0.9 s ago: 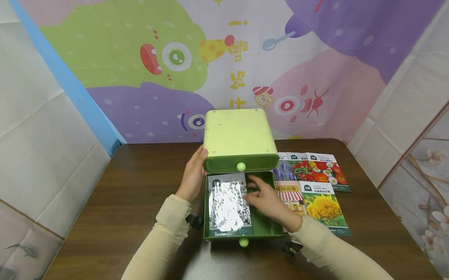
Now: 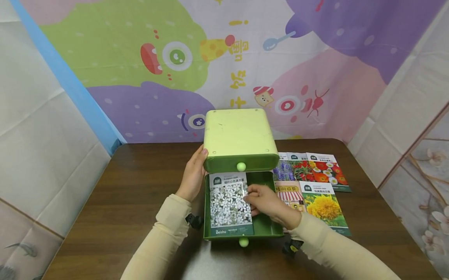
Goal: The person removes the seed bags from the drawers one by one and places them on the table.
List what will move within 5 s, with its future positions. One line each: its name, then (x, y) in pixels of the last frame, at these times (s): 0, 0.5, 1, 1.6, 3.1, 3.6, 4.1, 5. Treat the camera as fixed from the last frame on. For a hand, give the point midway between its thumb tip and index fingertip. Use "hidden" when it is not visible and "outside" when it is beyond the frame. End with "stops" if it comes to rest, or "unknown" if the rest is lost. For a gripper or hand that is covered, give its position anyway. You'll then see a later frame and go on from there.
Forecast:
white flower seed packet: (230, 204) (235, 202) (246, 205) (269, 210) (340, 201) (344, 203) stops
right hand: (241, 192) (247, 188) (258, 193) (277, 198) (343, 193) unknown

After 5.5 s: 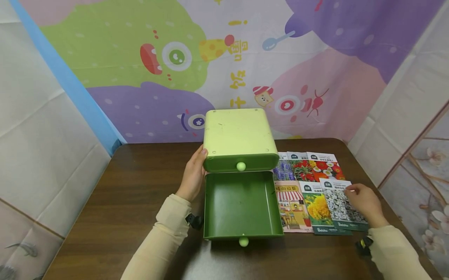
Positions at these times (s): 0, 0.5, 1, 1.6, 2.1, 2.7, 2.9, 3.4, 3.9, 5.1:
green drawer with round knob: (243, 208) (243, 208) (243, 208) (243, 208) (243, 208) (243, 208) (243, 208) (242, 208) (242, 205) (242, 193)
right hand: (341, 188) (313, 179) (283, 188) (252, 215) (238, 240) (236, 250) (237, 246) (236, 245) (237, 241) (239, 210)

